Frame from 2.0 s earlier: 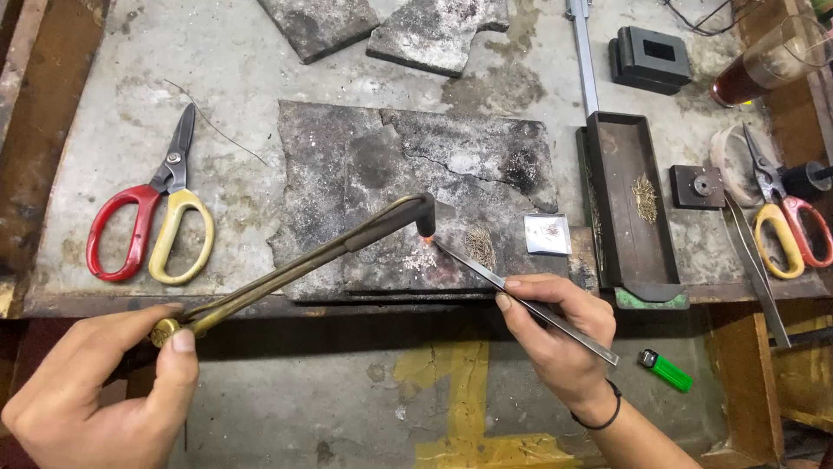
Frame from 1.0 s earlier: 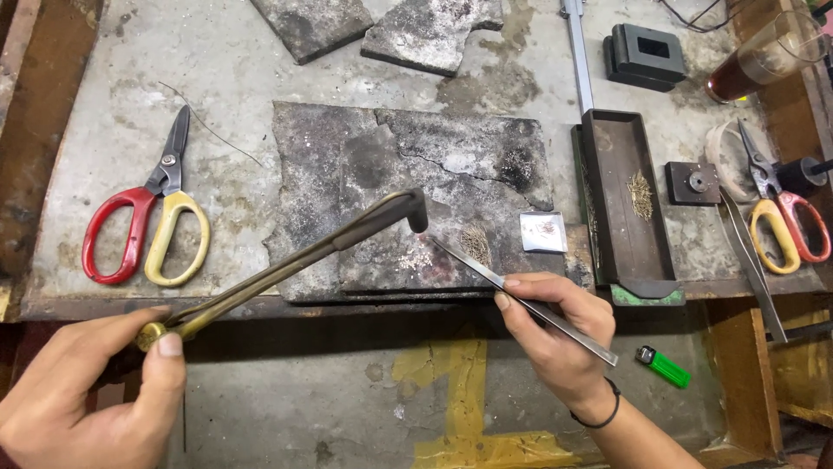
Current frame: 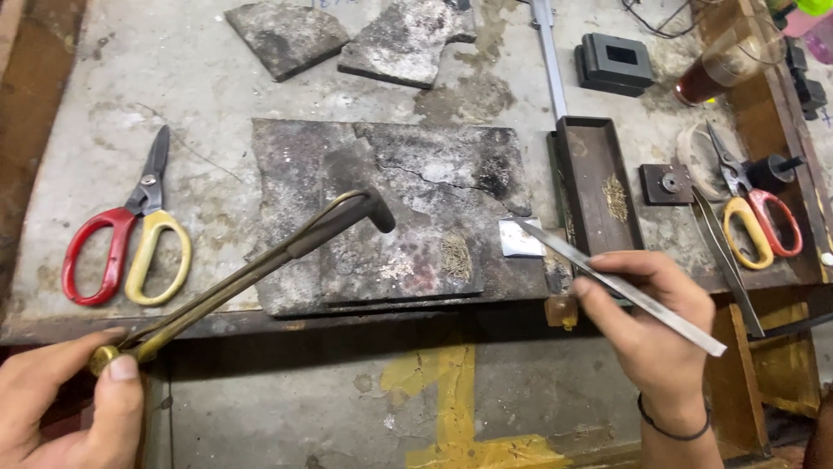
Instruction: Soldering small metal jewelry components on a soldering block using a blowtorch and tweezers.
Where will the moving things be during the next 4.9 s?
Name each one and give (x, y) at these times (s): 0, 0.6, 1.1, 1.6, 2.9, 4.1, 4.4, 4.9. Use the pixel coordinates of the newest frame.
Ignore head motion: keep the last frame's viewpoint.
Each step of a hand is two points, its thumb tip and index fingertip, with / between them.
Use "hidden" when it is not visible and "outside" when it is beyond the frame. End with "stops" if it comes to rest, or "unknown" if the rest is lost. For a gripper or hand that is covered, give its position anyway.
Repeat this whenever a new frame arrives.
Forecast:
brass blowtorch: (250, 274) (257, 281) (262, 280) (273, 281) (273, 283) (253, 274) (252, 272) (260, 277)
flat steel tweezers: (617, 284) (530, 286) (512, 307) (496, 305) (496, 305) (622, 287) (638, 285) (555, 315)
left hand: (123, 358)/(114, 333) (128, 356)/(114, 332) (126, 351)/(122, 332) (142, 345)/(136, 332) (145, 343)/(136, 330) (131, 358)/(123, 328) (128, 356)/(119, 329) (123, 355)/(115, 331)
right hand: (578, 283)/(597, 263) (507, 284)/(511, 269) (486, 304)/(492, 289) (476, 306)/(482, 294) (476, 305)/(482, 292) (602, 277)/(592, 269) (609, 276)/(611, 261) (527, 308)/(534, 299)

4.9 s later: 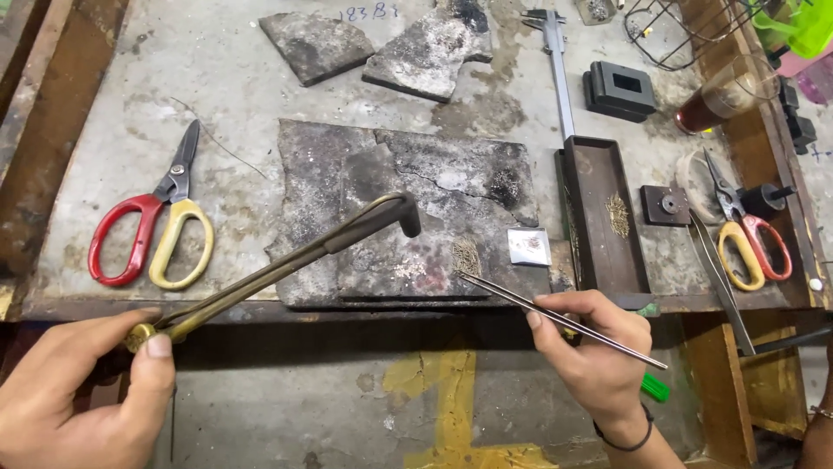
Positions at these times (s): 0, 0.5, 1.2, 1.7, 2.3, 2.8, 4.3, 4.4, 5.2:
flat steel tweezers: (561, 319) (545, 320) (542, 311) (544, 303) (515, 312) (506, 313) (505, 303) (509, 304) (523, 293)
right hand: (535, 311)/(542, 303) (521, 314)/(527, 304) (519, 305)/(525, 293) (522, 299)/(524, 289) (496, 311)/(502, 300) (484, 308)/(489, 295) (483, 302)/(487, 292) (487, 303)/(489, 291) (505, 291)/(509, 277)

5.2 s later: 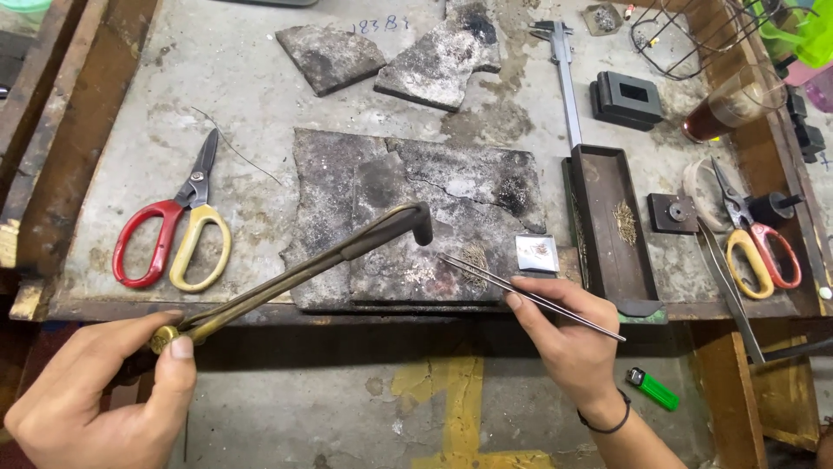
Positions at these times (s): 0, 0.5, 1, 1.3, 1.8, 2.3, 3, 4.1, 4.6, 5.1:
brass blowtorch: (299, 274) (288, 269) (283, 268) (281, 266) (285, 269) (315, 276) (328, 282) stops
flat steel tweezers: (531, 297) (518, 217) (506, 203) (500, 199) (521, 235) (545, 323) (532, 324) stops
left hand: (174, 327)/(167, 313) (152, 330)/(152, 317) (147, 336)/(147, 322) (144, 335)/(141, 323) (149, 337)/(145, 322) (197, 331)/(192, 318) (216, 329)/(216, 312) stops
right hand: (513, 296)/(517, 281) (505, 239)/(488, 226) (494, 228)/(477, 217) (489, 225)/(474, 221) (503, 252)/(494, 247) (521, 314)/(525, 307) (513, 319)/(518, 313) stops

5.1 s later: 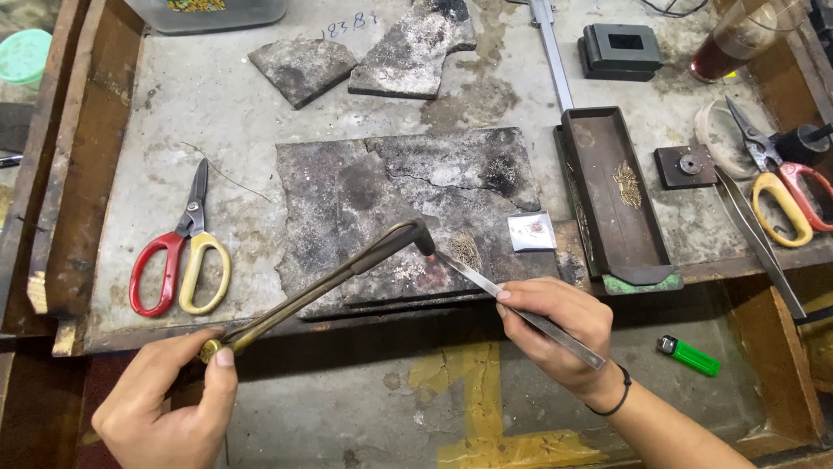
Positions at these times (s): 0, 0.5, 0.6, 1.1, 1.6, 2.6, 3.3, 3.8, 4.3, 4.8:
brass blowtorch: (319, 287) (303, 283) (295, 282) (292, 283) (319, 289) (318, 290) (263, 282) (263, 278) (271, 285) (272, 286)
flat steel tweezers: (519, 307) (519, 309) (520, 309) (527, 306) (524, 308) (520, 308) (626, 277) (571, 279) (544, 275) (537, 272)
left hand: (218, 345)/(214, 331) (201, 347)/(200, 329) (193, 350)/(191, 331) (193, 350)/(190, 333) (217, 347)/(216, 332) (216, 347)/(214, 329) (171, 359)/(166, 335) (164, 358)/(153, 337) stops
right hand: (500, 305)/(500, 296) (499, 304)/(500, 295) (499, 303)/(501, 296) (507, 304)/(509, 294) (502, 305)/(503, 296) (501, 303)/(503, 295) (610, 265)/(597, 263) (536, 277)/(542, 266) (521, 271)/(525, 268) (514, 271)/(520, 264)

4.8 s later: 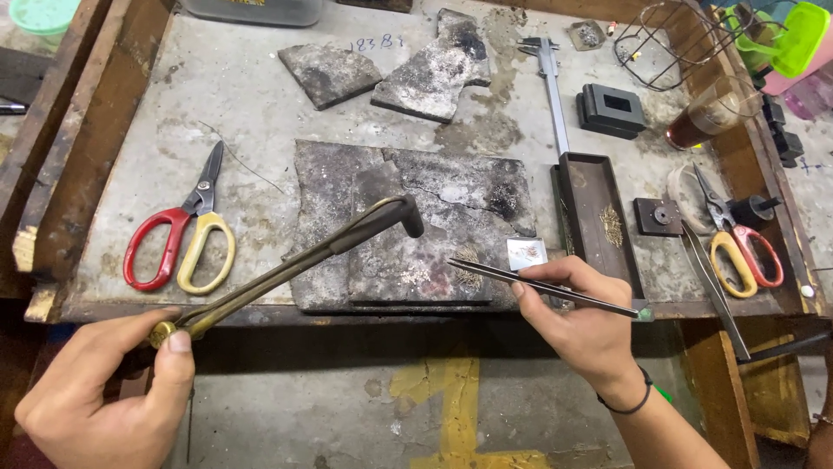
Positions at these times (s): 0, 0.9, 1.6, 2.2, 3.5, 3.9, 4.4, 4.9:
brass blowtorch: (289, 270) (303, 270) (302, 273) (271, 256) (265, 254) (279, 260) (284, 262) (267, 258)
flat steel tweezers: (541, 287) (514, 315) (509, 312) (518, 275) (466, 200) (520, 258) (551, 294) (505, 268)
left hand: (172, 325)/(167, 309) (189, 321)/(186, 303) (190, 321)/(183, 305) (152, 324)/(149, 302) (154, 317)/(142, 301) (164, 320)/(156, 305) (173, 320)/(168, 304) (152, 325)/(144, 305)
right hand: (520, 284)/(526, 278) (496, 315)/(503, 307) (490, 310)/(496, 303) (497, 280)/(495, 270) (456, 220)/(449, 220) (496, 267)/(496, 262) (515, 289)/(520, 280) (486, 264)/(491, 265)

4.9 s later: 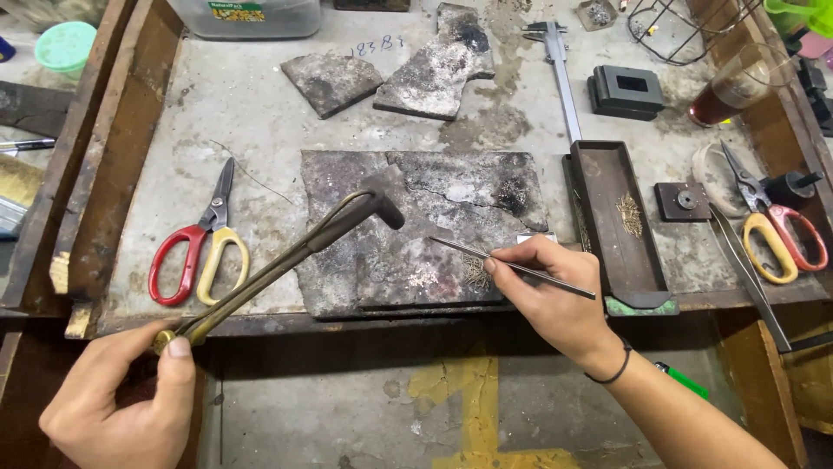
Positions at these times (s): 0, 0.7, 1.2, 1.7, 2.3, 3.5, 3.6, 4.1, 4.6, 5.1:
brass blowtorch: (276, 268) (281, 270) (299, 273) (322, 282) (322, 285) (323, 285) (323, 285) (322, 285) (310, 279) (296, 280)
flat steel tweezers: (512, 266) (510, 273) (531, 297) (531, 321) (520, 317) (514, 314) (515, 314) (515, 313) (517, 312) (629, 302)
left hand: (172, 338)/(164, 320) (178, 336)/(172, 320) (192, 335)/(186, 319) (218, 332)/(216, 319) (217, 334)/(216, 319) (219, 333)/(216, 320) (217, 333)/(215, 320) (218, 334)/(215, 321) (208, 333)/(205, 317) (200, 340)/(190, 319)
right hand: (491, 262)/(497, 263) (490, 271)/(497, 265) (510, 302)/(516, 288) (506, 318)/(512, 309) (501, 316)/(507, 308) (495, 314)/(503, 306) (495, 312)/(502, 305) (496, 313)/(501, 304) (497, 313)/(503, 304) (608, 299)/(606, 289)

